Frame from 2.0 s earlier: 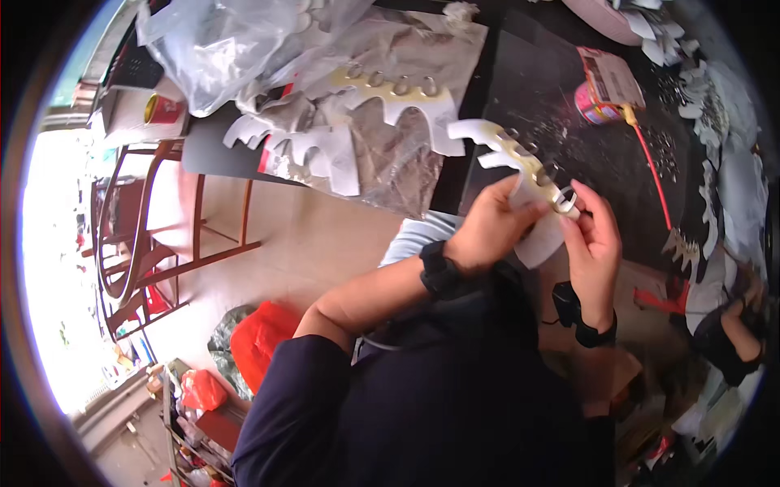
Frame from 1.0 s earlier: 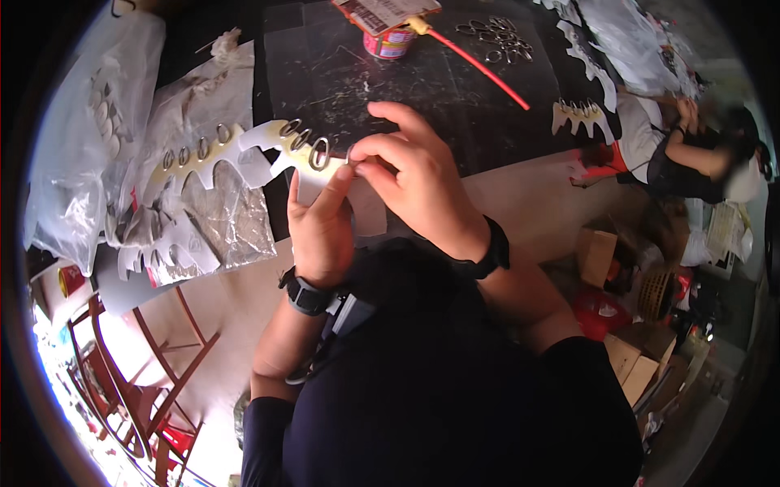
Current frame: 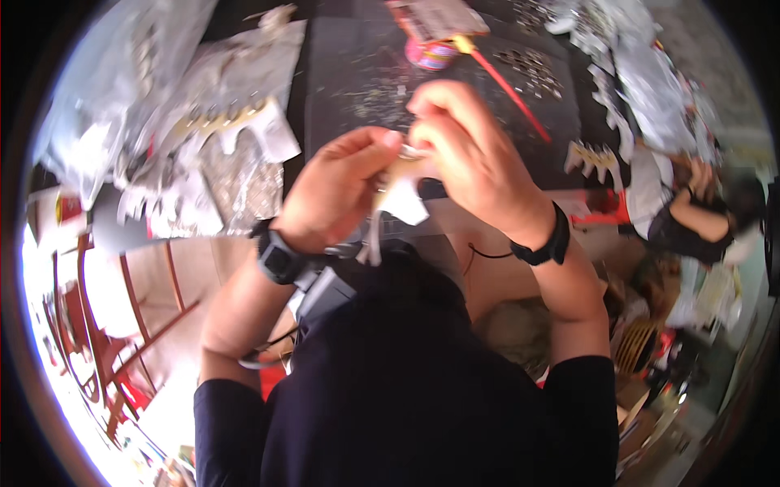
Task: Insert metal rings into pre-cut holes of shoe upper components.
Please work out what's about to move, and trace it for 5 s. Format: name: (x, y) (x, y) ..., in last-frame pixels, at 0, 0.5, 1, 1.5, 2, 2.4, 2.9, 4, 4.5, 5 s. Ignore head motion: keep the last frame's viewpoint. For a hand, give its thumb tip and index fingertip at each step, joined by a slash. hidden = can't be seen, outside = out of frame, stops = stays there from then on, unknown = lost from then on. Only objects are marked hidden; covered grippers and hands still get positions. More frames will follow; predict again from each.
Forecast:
white shoe upper piece with metal rings: (400, 185) (391, 178) (377, 198) (378, 199) (384, 191) (384, 196) (384, 194) (345, 140) (383, 146) (366, 127)
left hand: (392, 136)/(402, 146) (387, 163)/(379, 160) (370, 167)/(364, 168) (370, 169)/(363, 167) (381, 174)/(367, 175) (377, 170)/(368, 169) (379, 179)/(369, 181) (336, 158)/(318, 146) (371, 150)/(367, 146) (394, 161)/(377, 154)
right hand: (423, 145)/(430, 135) (404, 168)/(410, 154) (394, 176)/(393, 171) (398, 167)/(399, 164) (395, 180)/(397, 163) (399, 166)/(400, 156) (394, 166)/(399, 160) (386, 139)/(394, 111) (400, 140)/(399, 122) (402, 145)/(416, 128)

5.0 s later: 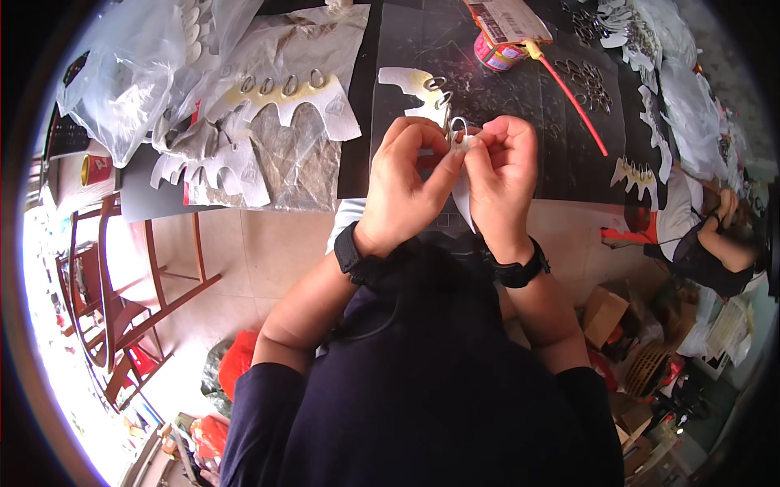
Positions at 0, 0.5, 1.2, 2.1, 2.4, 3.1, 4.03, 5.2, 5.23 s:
white shoe upper piece with metal rings: (436, 117) (434, 115) (456, 142) (462, 146) (462, 150) (472, 199) (451, 151) (473, 191) (473, 189)
left hand: (460, 155)/(445, 145) (446, 144)/(442, 143) (461, 171)/(460, 169) (472, 177)/(467, 175) (464, 183)/(460, 178) (465, 181)/(469, 176) (459, 187)/(454, 175) (459, 177)/(463, 172) (459, 175)/(463, 168)
right hand: (470, 140)/(486, 126) (484, 141)/(485, 121) (493, 183)/(488, 177) (499, 190)/(496, 185) (499, 192)/(494, 188) (500, 187)/(488, 179) (498, 195)/(495, 190) (495, 187)/(490, 183) (496, 184)/(492, 178)

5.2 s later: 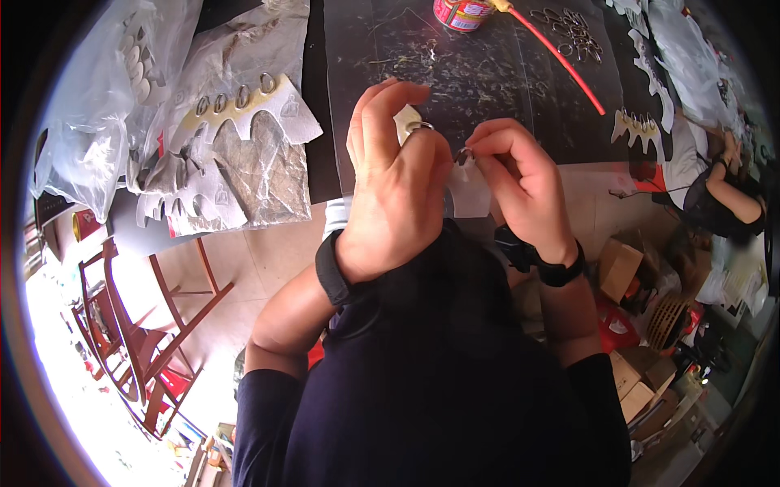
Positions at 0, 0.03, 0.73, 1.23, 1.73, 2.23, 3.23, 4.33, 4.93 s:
white shoe upper piece with metal rings: (453, 173) (454, 171) (458, 168) (461, 170) (453, 175) (456, 176) (448, 181) (439, 127) (431, 133)
left hand: (435, 160)/(438, 154) (435, 157)/(437, 150) (436, 148)/(438, 142) (441, 150)/(442, 144) (448, 157)/(447, 149) (446, 159)/(444, 153) (447, 170)/(449, 154) (371, 137)/(362, 109) (406, 121)/(403, 111)
right hand: (479, 164)/(472, 160) (480, 160)/(474, 155) (487, 148)/(478, 142) (482, 142)/(473, 136) (483, 148)/(469, 139) (481, 147)/(466, 143) (488, 149)/(470, 142) (455, 131)/(437, 80) (430, 118)/(418, 93)

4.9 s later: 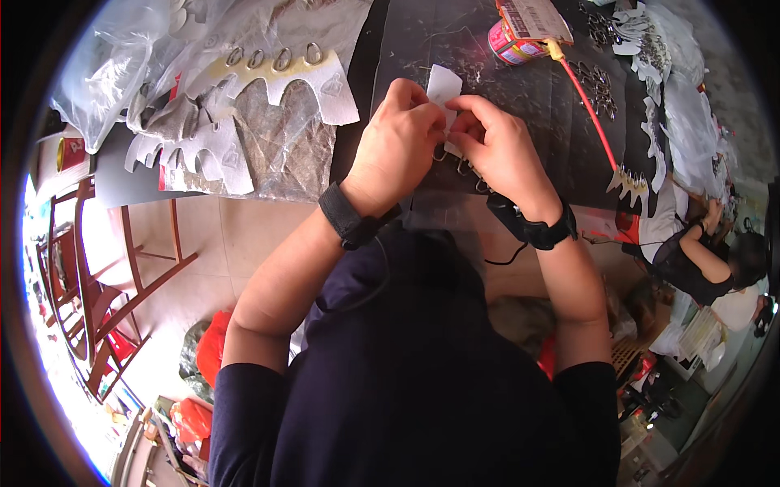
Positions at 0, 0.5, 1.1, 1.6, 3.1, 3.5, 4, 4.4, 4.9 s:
white shoe upper piece with metal rings: (456, 149) (446, 131) (456, 150) (456, 152) (474, 152) (461, 149) (459, 141) (472, 149) (477, 153)
left hand: (435, 131)/(436, 121) (429, 127)/(422, 126) (425, 132)/(415, 123) (424, 129)/(429, 117) (427, 131)/(437, 125) (425, 131)/(422, 105) (426, 121)/(422, 95) (443, 114)/(435, 95) (445, 113)/(437, 96)
right hand: (458, 134)/(453, 108) (458, 136)/(469, 121) (464, 139)/(466, 123) (458, 141)/(452, 130) (462, 127)/(476, 124) (452, 132)/(465, 111) (455, 124)/(468, 107) (466, 122)/(481, 84) (468, 122)/(462, 93)

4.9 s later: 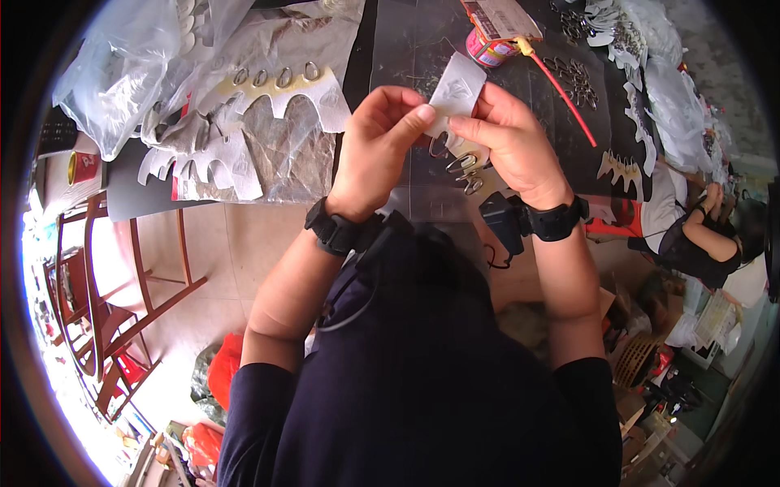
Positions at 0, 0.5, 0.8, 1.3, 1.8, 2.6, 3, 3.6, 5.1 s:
white shoe upper piece with metal rings: (463, 146) (460, 150) (456, 149) (460, 137) (430, 190) (442, 143) (430, 129) (421, 133) (434, 131)
left hand: (430, 113)/(423, 99) (433, 132)/(416, 104) (420, 118)/(407, 99) (446, 139)/(443, 129) (431, 174)/(442, 167) (423, 130)/(446, 120) (428, 136)/(426, 114) (424, 140)/(425, 129) (420, 105)/(438, 110)
right hand: (452, 119)/(445, 94) (448, 116)/(442, 90) (455, 110)/(444, 98) (482, 104)/(473, 97) (458, 193)/(469, 122) (457, 169)/(468, 121) (454, 159)/(473, 108) (446, 159)/(452, 126) (447, 112)/(452, 101)

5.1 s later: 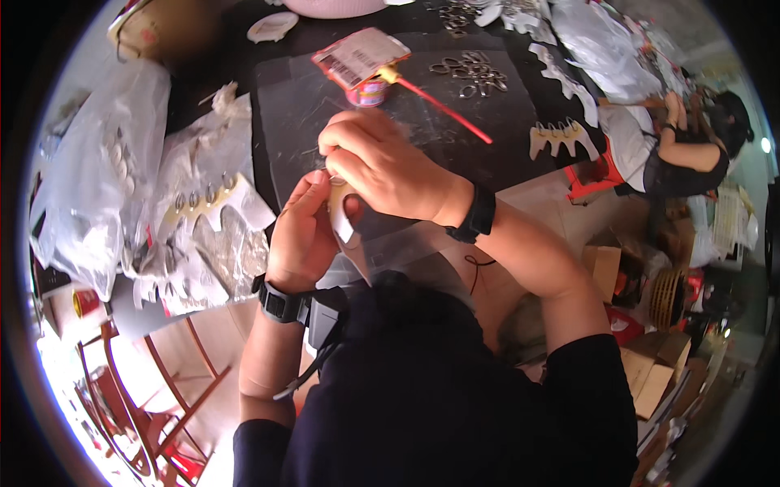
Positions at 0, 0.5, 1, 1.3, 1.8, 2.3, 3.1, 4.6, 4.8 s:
white shoe upper piece with metal rings: (338, 195) (347, 177) (350, 194) (343, 192) (354, 200) (347, 195) (325, 200) (342, 204) (339, 203)
left hand: (320, 175)/(338, 172) (343, 188)/(339, 181) (333, 193)/(338, 189) (338, 194)/(332, 187) (344, 195)/(345, 192) (343, 193)/(338, 192) (322, 194)/(320, 197) (337, 205)/(332, 202) (335, 205)/(330, 202)
right hand: (340, 175)/(339, 164) (361, 181)/(360, 165) (361, 184)/(360, 178) (356, 196)/(353, 180) (365, 186)/(367, 180) (358, 186)/(349, 179) (362, 194)/(361, 188) (352, 198)/(346, 191) (352, 199)/(342, 197)

